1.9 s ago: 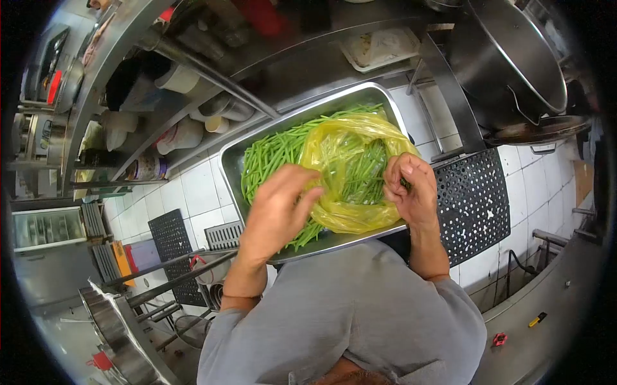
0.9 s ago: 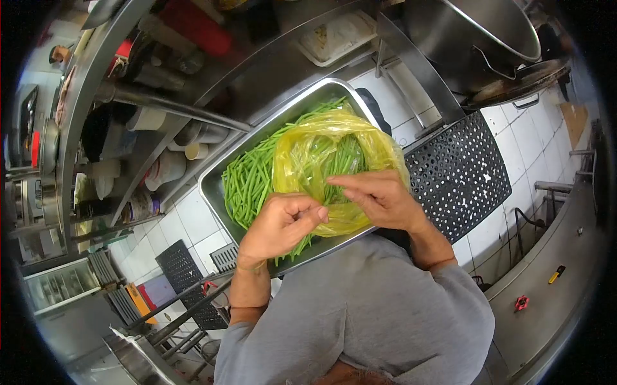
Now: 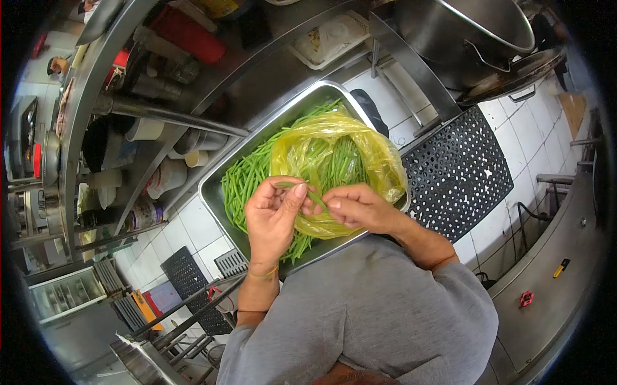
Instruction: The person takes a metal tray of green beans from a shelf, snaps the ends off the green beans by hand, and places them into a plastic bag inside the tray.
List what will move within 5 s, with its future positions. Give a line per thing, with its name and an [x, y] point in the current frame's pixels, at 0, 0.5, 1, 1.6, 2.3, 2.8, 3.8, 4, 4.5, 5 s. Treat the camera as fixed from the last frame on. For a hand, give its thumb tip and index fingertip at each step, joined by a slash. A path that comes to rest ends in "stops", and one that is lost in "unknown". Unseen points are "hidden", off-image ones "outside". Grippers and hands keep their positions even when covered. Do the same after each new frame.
single green bean: [305, 191] [342, 256] hidden hidden hidden hidden hidden hidden hidden hidden
single green bean: hidden hidden hidden hidden [318, 195] [298, 196] hidden hidden hidden hidden
left hand: [301, 188]/[301, 182] [338, 237]/[341, 234] [255, 194]/[245, 183] [343, 169]/[345, 164] [312, 203]/[307, 205] [311, 193]/[310, 195] [256, 207]/[248, 200] [277, 193]/[271, 186] [350, 162]/[338, 166] [332, 205]/[318, 211]
right hand: [332, 201]/[322, 213] [337, 182]/[330, 189] [398, 147]/[394, 161] [400, 153]/[400, 176] [337, 198]/[329, 187] [349, 170]/[338, 172] [382, 161]/[368, 163] [403, 143]/[390, 157] [406, 155]/[400, 174] [348, 188]/[334, 167]

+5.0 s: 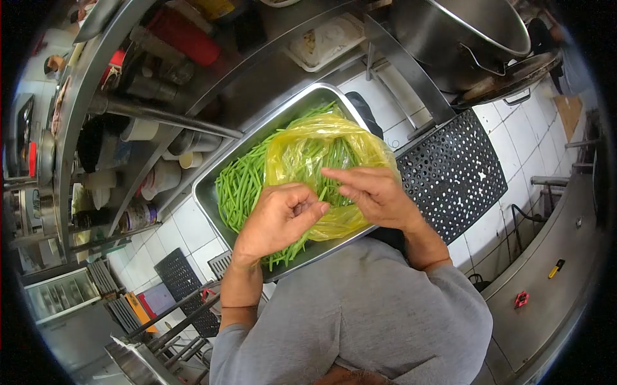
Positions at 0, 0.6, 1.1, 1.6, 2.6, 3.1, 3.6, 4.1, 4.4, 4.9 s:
small bunch of green beans: [310, 204] [321, 189] [317, 187] [318, 188] [293, 182] [281, 178] [323, 216] [273, 248] [273, 200] [279, 200]
left hand: [326, 207]/[312, 212] [327, 193]/[329, 208] [323, 190]/[318, 197] [310, 185]/[317, 193] [276, 173]/[284, 169] [261, 173]/[268, 168] [331, 233]/[330, 223] [309, 240]/[306, 233] [261, 197]/[261, 190] [278, 200]/[273, 194]
right hand: [342, 190]/[328, 169] [337, 182]/[332, 185] [333, 183]/[329, 177] [332, 188]/[329, 177] [356, 171]/[348, 182] [324, 192]/[312, 198] [332, 181]/[325, 191] [355, 163]/[338, 163] [333, 193]/[317, 197] [326, 201]/[319, 209]

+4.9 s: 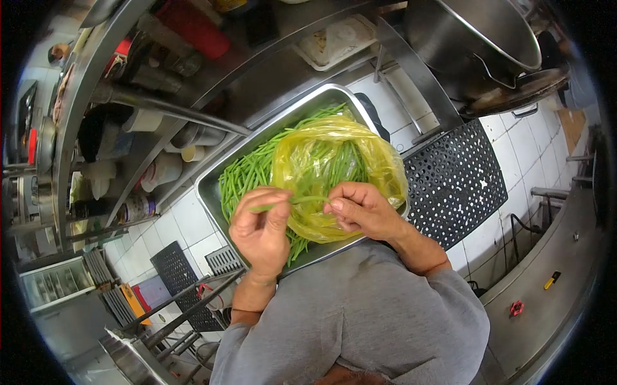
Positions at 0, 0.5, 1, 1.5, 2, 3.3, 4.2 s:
small bunch of green beans: [287, 202] [259, 225] hidden hidden hidden hidden hidden
left hand: [287, 203]/[282, 197] [269, 226]/[267, 214] [246, 212]/[239, 198] [341, 184]/[341, 177] [349, 174]/[347, 167] [321, 183]/[323, 172] [331, 182]/[327, 175]
right hand: [335, 205]/[326, 212] [347, 195]/[340, 196] [391, 158]/[396, 183] [384, 166]/[394, 189] [375, 160]/[384, 184] [341, 181]/[336, 172] [351, 178]/[348, 178]

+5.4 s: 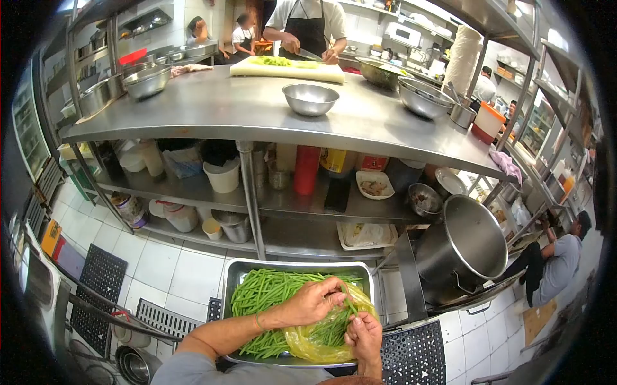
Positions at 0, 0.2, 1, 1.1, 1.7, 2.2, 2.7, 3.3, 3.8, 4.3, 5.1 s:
small bunch of green beans: [347, 301] [348, 299] [357, 323] [359, 330] [352, 327] hidden hidden hidden hidden hidden hidden
left hand: [344, 296]/[345, 294] [347, 300]/[348, 294] [347, 328]/[360, 321] [348, 333]/[362, 327] [334, 325]/[349, 321] [243, 301]/[242, 291] [320, 293]/[318, 280] [329, 292]/[327, 288] [344, 327]/[336, 325] [341, 323]/[332, 323] [334, 320]/[335, 314]
right hand: [357, 318]/[351, 318] [360, 316]/[354, 317] [350, 314]/[348, 314] [350, 313]/[346, 315] [358, 312]/[354, 317] [372, 314]/[369, 321] [394, 312]/[390, 333] [378, 313]/[369, 329] [373, 312]/[361, 321] [366, 316]/[360, 314] [341, 322]/[343, 316]

